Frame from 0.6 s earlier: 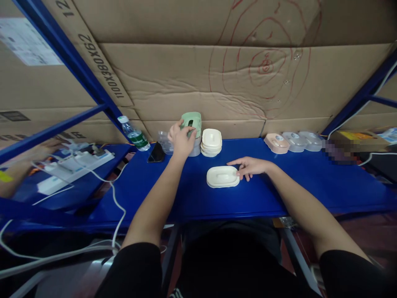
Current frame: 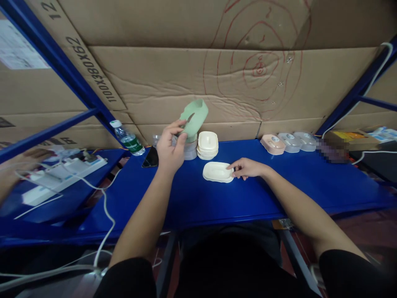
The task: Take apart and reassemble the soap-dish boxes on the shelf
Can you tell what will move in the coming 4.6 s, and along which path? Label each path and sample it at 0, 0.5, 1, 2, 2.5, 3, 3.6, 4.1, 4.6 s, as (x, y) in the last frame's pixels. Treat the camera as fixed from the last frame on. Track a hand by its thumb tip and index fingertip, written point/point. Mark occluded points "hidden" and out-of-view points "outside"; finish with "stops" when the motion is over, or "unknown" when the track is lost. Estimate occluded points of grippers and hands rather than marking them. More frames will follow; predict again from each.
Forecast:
green slotted soap-dish insert: (194, 118) (225, 156) (221, 164) (220, 169) stops
clear soap-dish lid: (157, 140) (157, 140) (157, 140) (157, 140) (157, 140) (157, 140) (169, 142) (156, 123) (218, 154)
left hand: (185, 134)/(185, 133) (204, 150)/(206, 154) (208, 160)/(207, 156) (208, 164)/(204, 171) (211, 166)/(203, 172) (182, 144)/(181, 144) (170, 136)/(167, 137) (147, 130)/(150, 131) (203, 151)/(205, 157)
right hand: (231, 177)/(226, 170) (230, 161)/(231, 158) (232, 154)/(239, 173) (228, 163)/(237, 172) (227, 162)/(238, 173) (227, 163)/(238, 171) (227, 164)/(238, 170) (228, 164)/(236, 169) (231, 158)/(229, 151)

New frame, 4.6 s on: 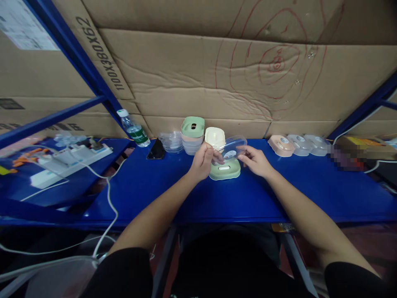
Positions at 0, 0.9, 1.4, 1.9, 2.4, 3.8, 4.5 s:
green slotted soap-dish insert: (225, 169) (225, 169) (224, 168) (226, 168) (229, 167) (264, 145) (263, 144)
clear soap-dish lid: (230, 151) (225, 159) (224, 164) (226, 165) (229, 164) (264, 142) (263, 140)
left hand: (211, 147)/(212, 153) (221, 175)/(218, 150) (219, 179)/(217, 155) (221, 180)/(221, 155) (225, 181)/(223, 157) (224, 177)/(221, 162) (206, 145)/(204, 141)
right hand: (238, 157)/(236, 149) (236, 159)/(245, 170) (235, 161)/(248, 174) (237, 162)/(250, 173) (236, 169)/(234, 161) (273, 150)/(267, 142) (257, 157)/(254, 147)

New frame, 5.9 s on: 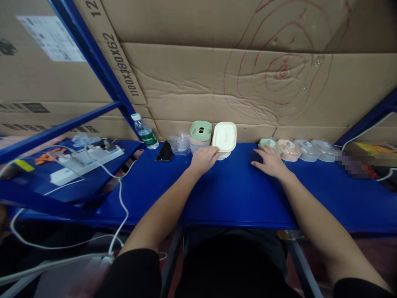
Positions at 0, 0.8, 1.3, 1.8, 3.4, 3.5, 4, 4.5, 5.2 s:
cream soap-dish base: (225, 137) (239, 155) (235, 176) (234, 176) (233, 180) (233, 180) (233, 180) hidden hidden
green slotted soap-dish insert: (200, 130) (200, 130) (200, 130) (200, 130) (238, 159) (237, 161) (234, 172) stops
left hand: (220, 153)/(217, 152) (230, 163)/(228, 166) (227, 181)/(212, 186) (205, 142)/(198, 130) (223, 157)/(227, 152) (226, 162)/(229, 159) (223, 170)/(220, 177) (223, 170)/(221, 171) (184, 140)/(179, 136)
right hand: (252, 162)/(253, 149) (251, 152)/(249, 151) (242, 172)/(253, 177) (240, 171)/(253, 178) (246, 157)/(256, 169) (244, 160)/(255, 170) (242, 163)/(255, 181) (240, 168)/(253, 181) (240, 168)/(253, 180)

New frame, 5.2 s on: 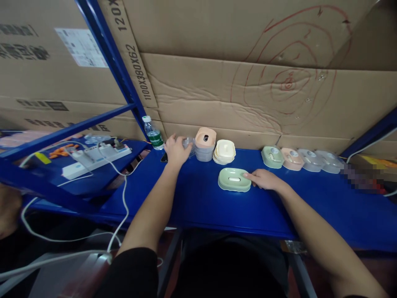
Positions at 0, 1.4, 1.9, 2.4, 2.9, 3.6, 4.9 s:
green slotted soap-dish insert: (234, 179) (235, 180) (235, 180) (234, 181) (234, 179) (241, 178) (253, 156)
clear soap-dish lid: (185, 142) (238, 162) (235, 171) (234, 176) (234, 176) (241, 174) (253, 152)
left hand: (190, 144)/(185, 140) (226, 154)/(226, 156) (231, 169)/(227, 172) (229, 172)/(224, 180) (232, 175)/(217, 182) (236, 173)/(229, 187) (239, 185)/(236, 183)
right hand: (243, 175)/(255, 187) (244, 176)/(246, 153) (245, 184)/(242, 162) (245, 183)/(241, 168) (246, 175)/(244, 167) (245, 172)/(245, 162) (249, 170)/(248, 161)

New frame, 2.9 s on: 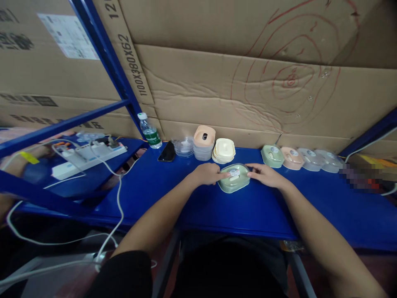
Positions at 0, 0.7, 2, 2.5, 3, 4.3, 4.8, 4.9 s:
green slotted soap-dish insert: (234, 179) (242, 178) (254, 155) stops
clear soap-dish lid: (234, 175) (242, 174) (254, 151) stops
cream soap-dish base: (225, 148) (225, 148) (225, 148) (225, 149) (225, 149) (237, 183) stops
left hand: (232, 175)/(217, 182) (236, 172)/(228, 187) (239, 185)/(236, 182) (226, 162)/(227, 153) (219, 159)/(222, 156) (230, 182)/(227, 168) (211, 149)/(209, 143) (206, 147)/(203, 141)
right hand: (246, 174)/(243, 166) (245, 171)/(245, 161) (249, 169)/(248, 159) (246, 171)/(246, 160) (245, 172)/(245, 160) (245, 177)/(256, 184) stops

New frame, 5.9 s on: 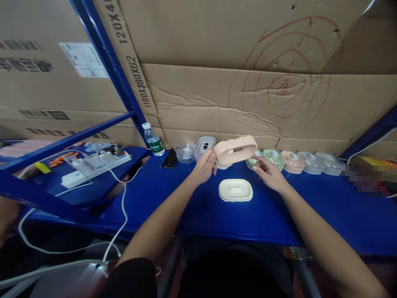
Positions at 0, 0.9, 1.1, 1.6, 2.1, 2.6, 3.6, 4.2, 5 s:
pink slotted soap-dish insert: (236, 151) (237, 178) (237, 182) (236, 187) (231, 184) stops
clear soap-dish lid: (185, 152) (185, 152) (185, 152) (185, 152) (185, 152) (186, 151) (222, 157) (232, 176) (231, 179)
left hand: (216, 152)/(217, 160) (227, 175)/(229, 175) (226, 180)/(226, 182) (226, 186)/(222, 188) (223, 177)/(218, 177) (188, 146)/(184, 144) (195, 149)/(206, 155) (228, 166)/(223, 172) (226, 171)/(218, 181)
right hand: (253, 167)/(251, 158) (249, 170)/(258, 188) (247, 173)/(258, 191) (243, 179)/(256, 192) (242, 180)/(256, 193) (243, 181)/(254, 192) (248, 172)/(246, 161) (244, 178)/(250, 190) (242, 184)/(252, 193)

